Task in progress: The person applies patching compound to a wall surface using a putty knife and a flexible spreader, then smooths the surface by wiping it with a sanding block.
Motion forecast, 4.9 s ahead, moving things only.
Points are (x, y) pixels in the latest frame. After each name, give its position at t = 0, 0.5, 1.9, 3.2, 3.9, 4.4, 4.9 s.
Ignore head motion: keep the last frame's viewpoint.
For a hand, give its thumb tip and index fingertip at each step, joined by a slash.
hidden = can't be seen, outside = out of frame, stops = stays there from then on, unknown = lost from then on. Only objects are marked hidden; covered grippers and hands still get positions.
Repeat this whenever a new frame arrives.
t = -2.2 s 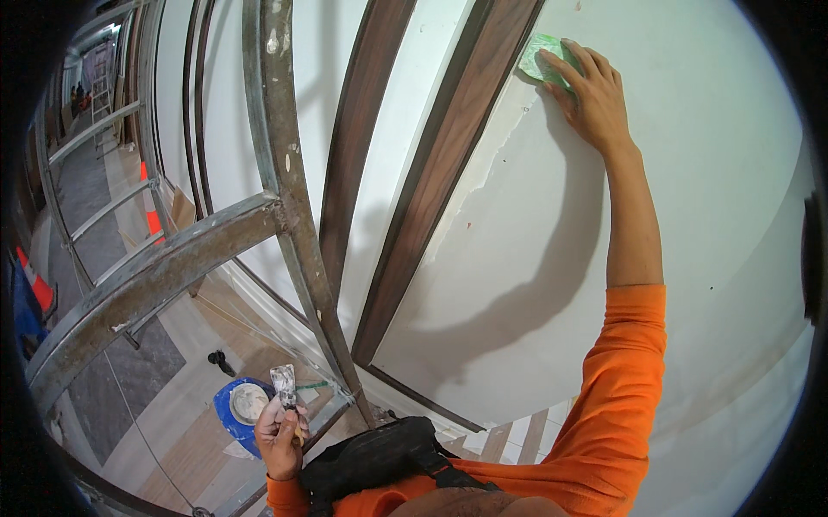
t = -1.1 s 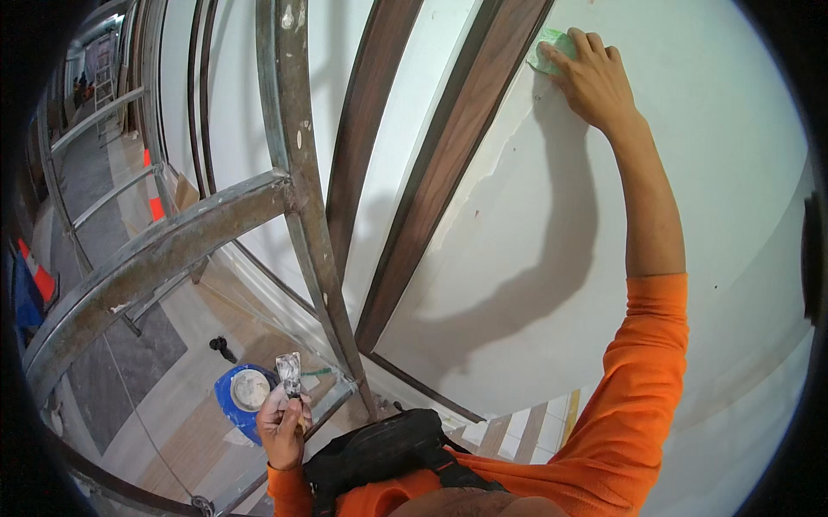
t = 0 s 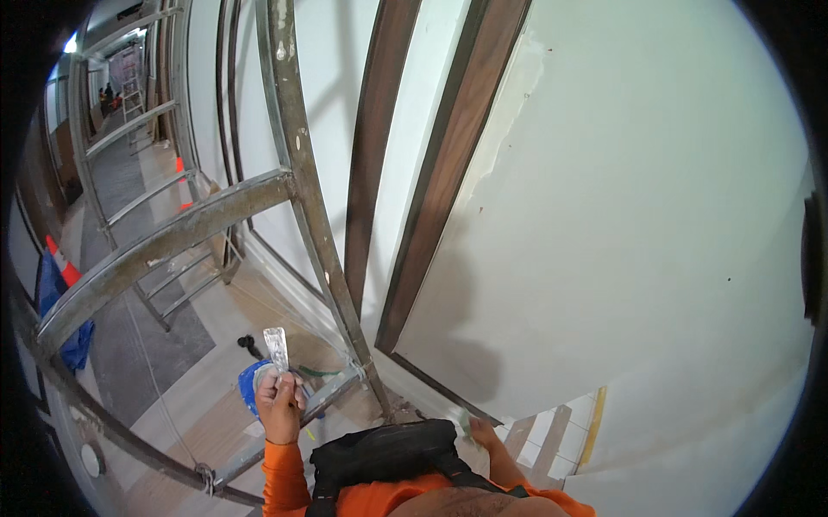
green flexible plastic spreader: (462, 421) hidden hidden (438, 438) (471, 424) (415, 444) (343, 429)
metal putty knife: (278, 354) (228, 365) (239, 358) (222, 381) (322, 471) (274, 430) (263, 412)
left hand: (288, 375)/(294, 375) (240, 375)/(247, 381) (251, 372)/(248, 375) (245, 392)/(248, 396) (335, 468)/(338, 472) (289, 430)/(290, 432) (274, 406)/(275, 419)
right hand: (472, 428)/(473, 424) (476, 491)/(480, 489) outside (439, 452)/(443, 441) (479, 431)/(478, 425) (427, 448)/(428, 448) (353, 432)/(358, 433)

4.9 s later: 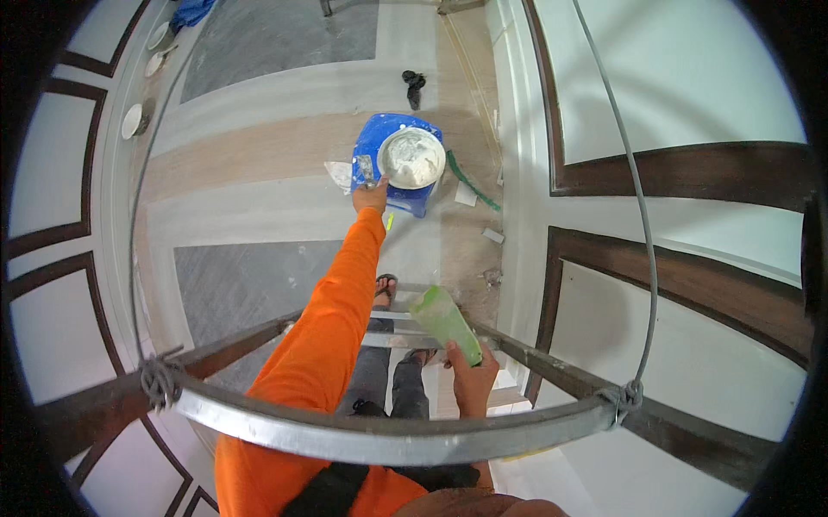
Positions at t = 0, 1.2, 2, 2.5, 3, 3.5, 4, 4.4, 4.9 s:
green flexible plastic spreader: (445, 323) (525, 458) (498, 494) (490, 501) (538, 495) (563, 457) (601, 381) (554, 369) (475, 383)
metal putty knife: (366, 172) (347, 395) (259, 493) outside hidden hidden hidden hidden hidden
round tub of patching compound: (411, 158) (414, 422) outside (209, 492) outside hidden hidden hidden hidden
left hand: (387, 178)/(374, 189) (373, 406)/(380, 412) (290, 510)/(320, 493) (167, 465)/(187, 456) outside unknown
right hand: (453, 344)/(455, 345) (534, 471)/(532, 455) (494, 500)/(496, 495) (492, 512)/(490, 506) (528, 506)/(532, 497) (670, 359)/(667, 320) (593, 393)/(567, 357) (534, 381)/(512, 347) (458, 402)/(452, 379)

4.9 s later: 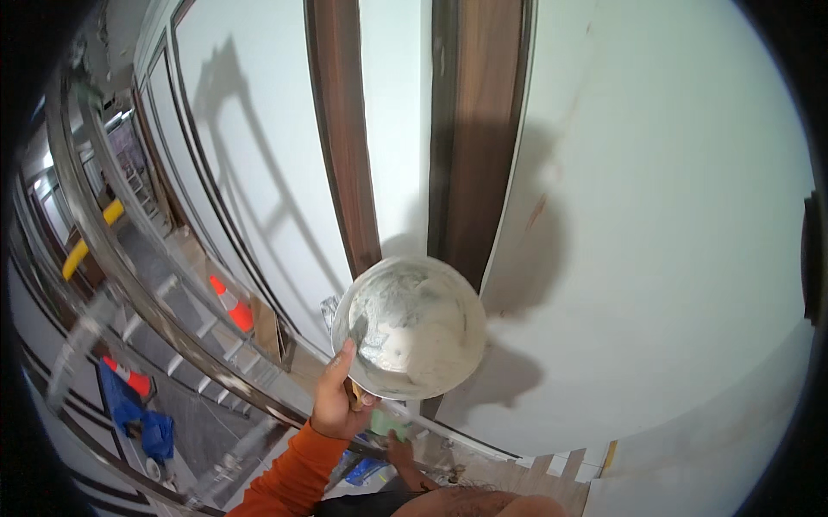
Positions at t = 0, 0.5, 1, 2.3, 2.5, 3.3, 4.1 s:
green flexible plastic spreader: (389, 423) (568, 419) (487, 411) (456, 393) (479, 395) (693, 279) hidden
metal putty knife: (330, 314) (328, 322) (344, 355) (349, 365) (350, 365) (351, 373) (396, 366)
round tub of patching compound: (409, 327) (409, 328) (413, 357) (409, 363) (408, 366) (415, 385) (450, 397)
left hand: (342, 345)/(372, 336) (362, 366)/(367, 342) (372, 379)/(379, 382) (382, 394)/(383, 387) (380, 385)/(380, 388) (367, 389)/(378, 395) (404, 382)/(413, 396)
right hand: (389, 431)/(388, 431) (564, 434)/(567, 427) (480, 420)/(518, 392) (461, 402)/(483, 384) (502, 404)/(506, 385) (728, 303)/(688, 257) unknown

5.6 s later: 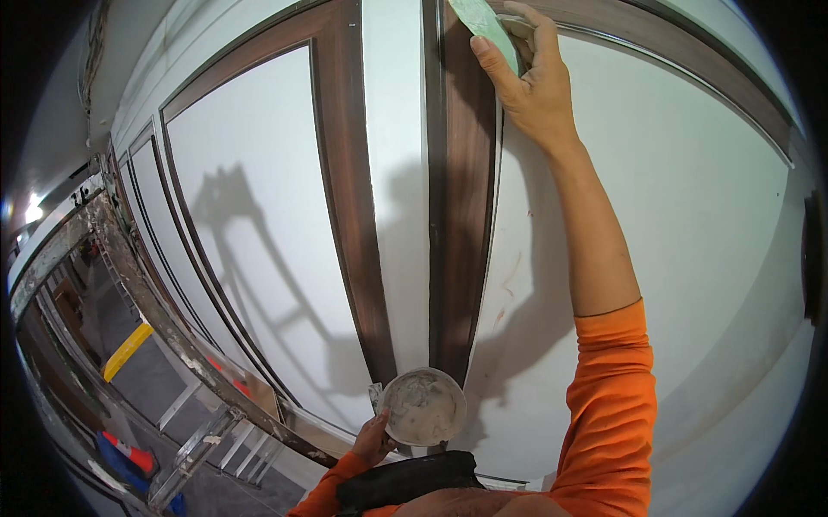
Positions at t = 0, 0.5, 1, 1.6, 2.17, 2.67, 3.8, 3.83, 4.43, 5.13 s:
green flexible plastic spreader: (485, 26) (490, 15) (559, 46) (537, 51) (534, 50) (536, 46) (538, 57) (538, 57) (545, 219) (460, 427)
left hand: (382, 407)/(397, 416) (382, 407)/(398, 418) (383, 409)/(398, 416) (383, 407)/(398, 415) (383, 409)/(398, 416) (388, 411)/(399, 419) (385, 408)/(398, 416) (385, 407)/(398, 416) (384, 403)/(393, 415) (398, 421)/(393, 423)
right hand: (484, 39)/(516, 2) (488, 22)/outside (565, 72)/(559, 32) (553, 80)/(536, 43) (545, 78)/(528, 50) (550, 71)/(528, 46) (550, 82)/(523, 67) (550, 82)/(523, 67) (551, 245)/(540, 212) (459, 417)/(451, 421)

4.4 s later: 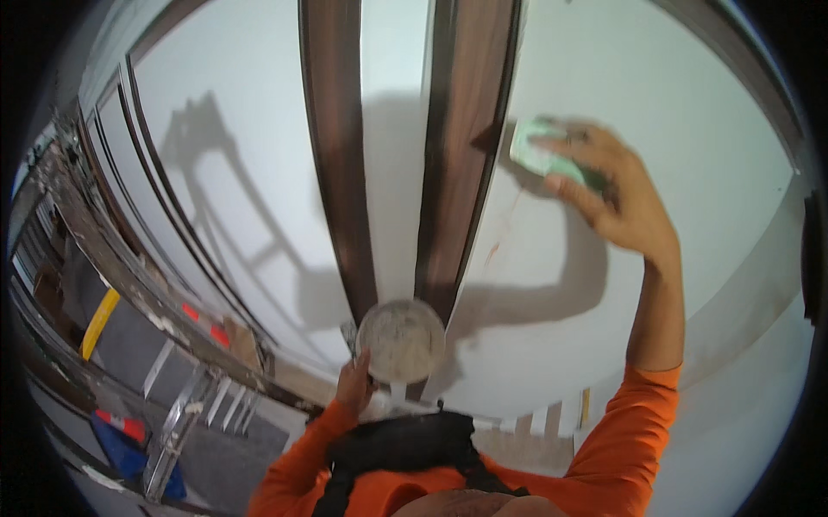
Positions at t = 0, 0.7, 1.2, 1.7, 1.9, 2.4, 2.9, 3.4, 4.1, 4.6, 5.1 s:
green flexible plastic spreader: (551, 151) (443, 369) (430, 369) (421, 367) (457, 317) (564, 34) (548, 23) (545, 21) (559, 26) (543, 48) (548, 51)
metal putty knife: (351, 339) (352, 353) (362, 357) (359, 355) (344, 351) (346, 350) (348, 348) (351, 349) stops
left hand: (364, 346)/(374, 358) (380, 365)/(375, 367) (391, 375)/(381, 366) (388, 371)/(382, 369) (370, 366)/(369, 374) (366, 357)/(371, 367) (366, 357)/(372, 370) (370, 360)/(374, 372) (371, 361)/(375, 370) (374, 362)/(376, 374) (374, 363)/(376, 377)
right hand: (557, 180)/(546, 144) (443, 360)/(434, 363) (430, 359)/(425, 361) (422, 355)/(416, 357) (475, 298)/(449, 309) (583, 66)/(551, 32) (570, 50)/(534, 21) (580, 48)/(532, 18) (595, 62)/(548, 33) (583, 84)/(535, 57) (569, 81)/(535, 62)

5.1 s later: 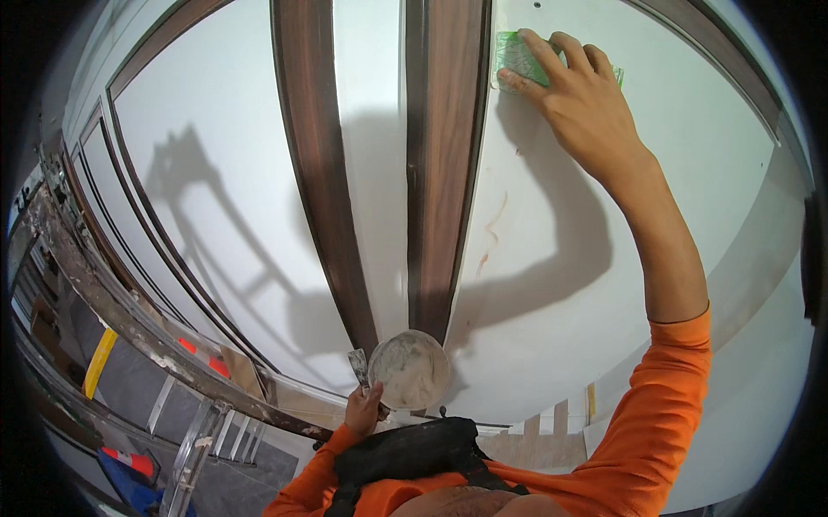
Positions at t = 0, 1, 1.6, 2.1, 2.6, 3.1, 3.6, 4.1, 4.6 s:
green flexible plastic spreader: (529, 61) (550, 40) (540, 34) (516, 98) (519, 97) (536, 119) (458, 375) (438, 393) (429, 392)
metal putty knife: (360, 368) (360, 369) (361, 368) (361, 369) (361, 369) (361, 369) (362, 371) (366, 374) (374, 380)
left hand: (379, 380)/(381, 393) (378, 381)/(380, 394) (380, 382)/(381, 395) (377, 382)/(381, 392) (378, 382)/(383, 395) (378, 382)/(383, 392) (385, 383)/(385, 391) (397, 391)/(388, 388) (405, 401)/(389, 390)
right hand: (551, 88)/(517, 72) (588, 72)/(549, 54) (563, 69)/(538, 48) (548, 129)/(509, 108) (549, 121)/(511, 106) (551, 158)/(529, 131) (462, 364)/(455, 375) (443, 386)/(435, 385) (434, 384)/(426, 383)

